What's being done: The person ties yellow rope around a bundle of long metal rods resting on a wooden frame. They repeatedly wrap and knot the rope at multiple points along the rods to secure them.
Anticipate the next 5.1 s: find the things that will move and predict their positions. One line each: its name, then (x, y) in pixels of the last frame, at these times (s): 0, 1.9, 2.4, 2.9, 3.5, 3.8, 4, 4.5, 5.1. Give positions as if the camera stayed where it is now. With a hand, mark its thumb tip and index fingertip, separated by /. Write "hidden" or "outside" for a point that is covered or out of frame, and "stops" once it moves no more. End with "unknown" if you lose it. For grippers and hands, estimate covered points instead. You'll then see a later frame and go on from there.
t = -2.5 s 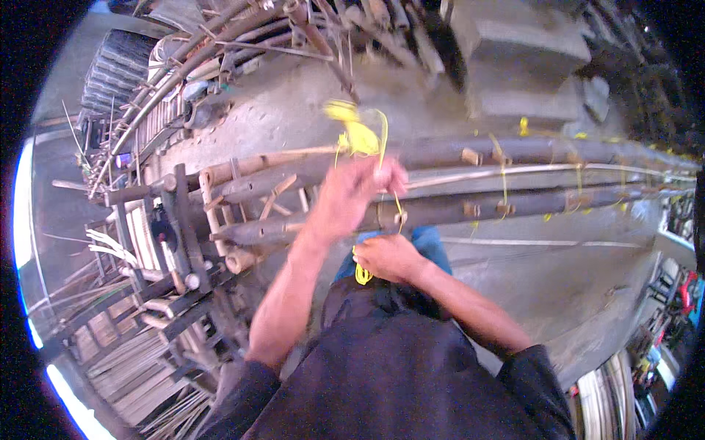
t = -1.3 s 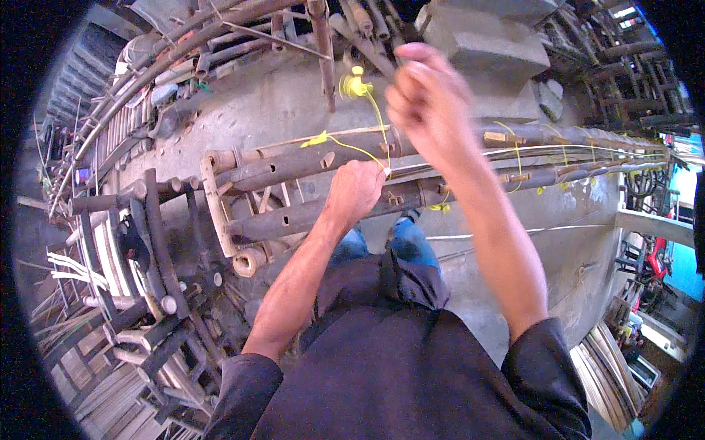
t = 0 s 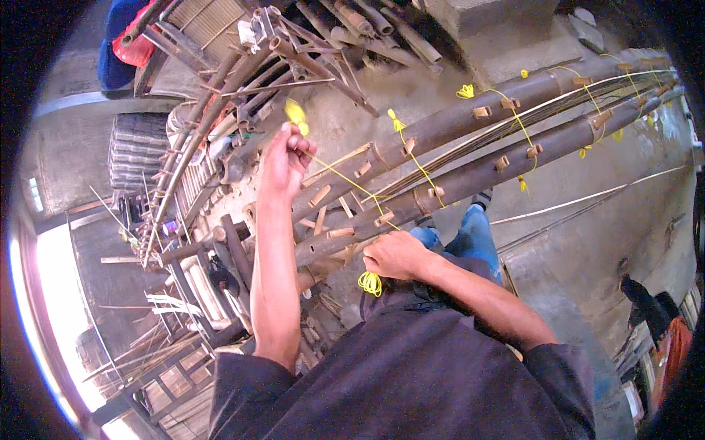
right hand: (369, 261)/(380, 261) (527, 216)/(527, 226) (505, 269)/(505, 276) (510, 266)/(510, 274) (506, 262)/(505, 268) (513, 271)/(512, 277) (514, 278)/(511, 285) (538, 261)/(535, 268) (517, 279)/(514, 281)

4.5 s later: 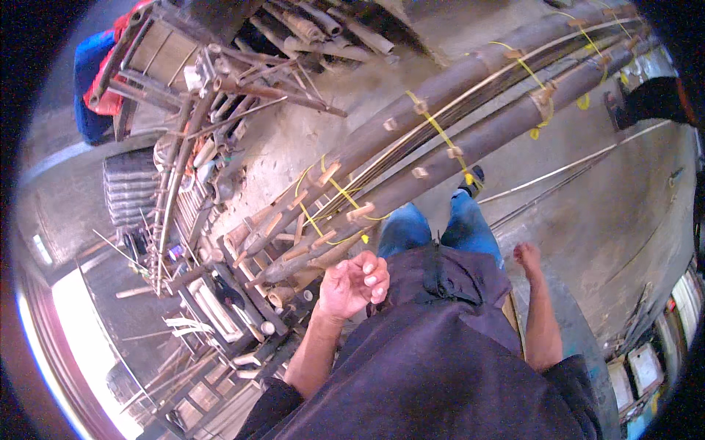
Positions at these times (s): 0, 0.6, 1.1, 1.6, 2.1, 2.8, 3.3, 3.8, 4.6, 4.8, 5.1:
left hand: (338, 258)/(362, 272) (463, 225)/(443, 220) (491, 195)/(464, 184) (475, 210)/(458, 210) (472, 212)/(451, 207) (483, 222)/(462, 216) (487, 222)/(470, 222) (489, 216)/(474, 222) (485, 230)/(475, 229) (479, 220)/(469, 224) (493, 211)/(486, 216)
right hand: (518, 243)/(516, 250) (501, 262)/(498, 264) (504, 240)/(500, 242) (514, 214)/(510, 216) (508, 216)/(505, 220) (512, 215)/(506, 219) (508, 218)/(506, 220) (513, 216)/(511, 218) (509, 222)/(507, 225) (513, 220)/(509, 223) (510, 214)/(506, 218)

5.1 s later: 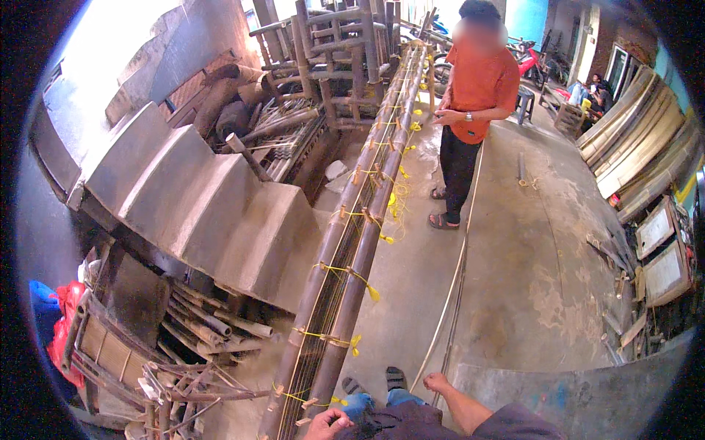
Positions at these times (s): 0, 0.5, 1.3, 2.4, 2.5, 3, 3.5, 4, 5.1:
left hand: (346, 417)/(348, 421) (346, 412)/(347, 415) (347, 419)/(348, 419) (345, 425)/(347, 422) (344, 427)/(346, 423) (346, 425)/(348, 419) (348, 427)/(350, 420) (355, 416)/(360, 410) (415, 275)/(418, 276)
right hand: (426, 380)/(427, 384) (428, 380)/(430, 385) (429, 374)/(431, 377) (432, 380)/(433, 384) (434, 385)/(437, 388) (423, 375)/(425, 379) (436, 387)/(439, 389) (440, 359)/(442, 364) (500, 255)/(499, 256)

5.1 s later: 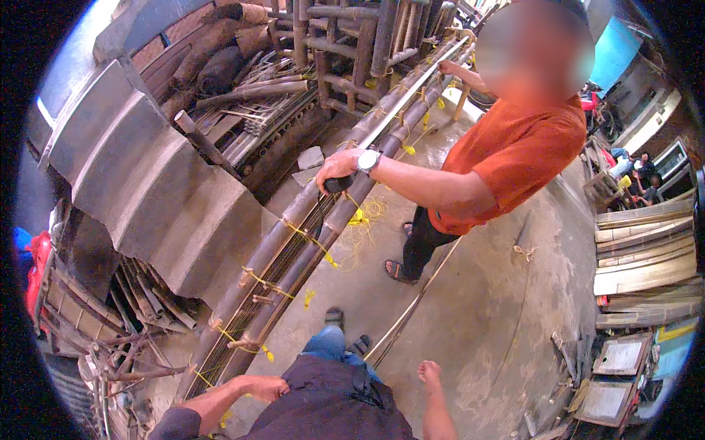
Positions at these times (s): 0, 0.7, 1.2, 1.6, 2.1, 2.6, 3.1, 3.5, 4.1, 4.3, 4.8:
left hand: (277, 404)/(283, 402) (317, 362)/(321, 358) (326, 394)/(327, 389) (298, 378)/(296, 377) (239, 428)/(233, 420) (220, 413)/(220, 415) (228, 412)/(223, 405) (232, 411)/(228, 408) (227, 410)/(237, 407) (244, 402)/(237, 394) (300, 289)/(294, 269)
right hand: (422, 364)/(421, 366) (426, 331)/(424, 337) (435, 309)/(434, 311) (414, 313)/(413, 317) (375, 351)/(380, 354) (378, 340)/(379, 343) (376, 345)/(378, 348) (374, 348)/(375, 350) (372, 357)/(372, 360) (379, 366)/(378, 368) (392, 343)/(391, 346)

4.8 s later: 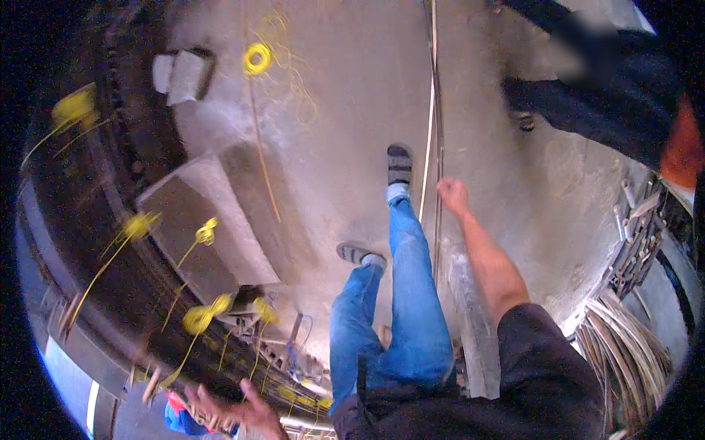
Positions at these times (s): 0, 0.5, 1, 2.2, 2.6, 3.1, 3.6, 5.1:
left hand: (234, 380)/(202, 386) (240, 348)/(193, 374) (245, 367)/(204, 391) (243, 352)/(235, 355) (344, 258)/(346, 246) (310, 228)/(312, 220) (289, 217)/(290, 202) (37, 166)/(37, 176)
right hand: (442, 184)/(443, 185) (442, 138)/(447, 140) (443, 161)/(448, 162) (450, 193)/(448, 190) (487, 229)/(482, 228) (470, 250)/(468, 249) (495, 119)/(497, 121) unknown

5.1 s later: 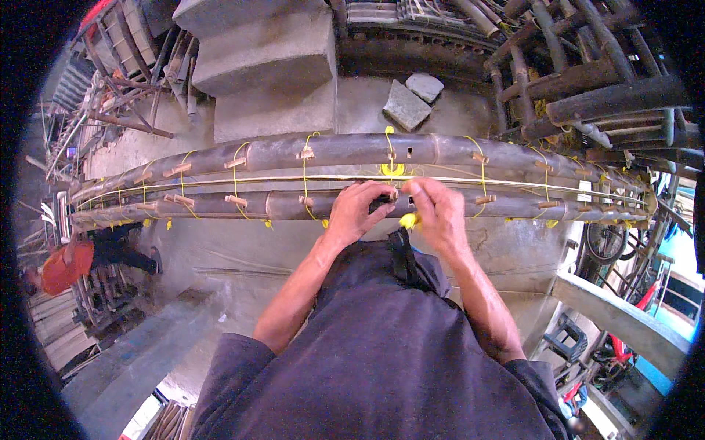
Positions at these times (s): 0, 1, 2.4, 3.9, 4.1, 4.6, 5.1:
yellow rope with bundled ends: (394, 185) (397, 190) (403, 177) (379, 206) (382, 203) (388, 177) (391, 173)
left hand: (389, 209)/(390, 193) (380, 207)/(387, 192) (387, 203)/(390, 190) (359, 230)/(365, 225) (359, 225)/(366, 220) (360, 207)/(366, 198) (377, 172)/(384, 164)
right hand: (413, 188)/(411, 189) (401, 231)/(403, 230) (427, 256)/(426, 252) (380, 251)/(378, 244) (382, 243)/(379, 242) (415, 181)/(408, 178) (424, 183)/(424, 178)

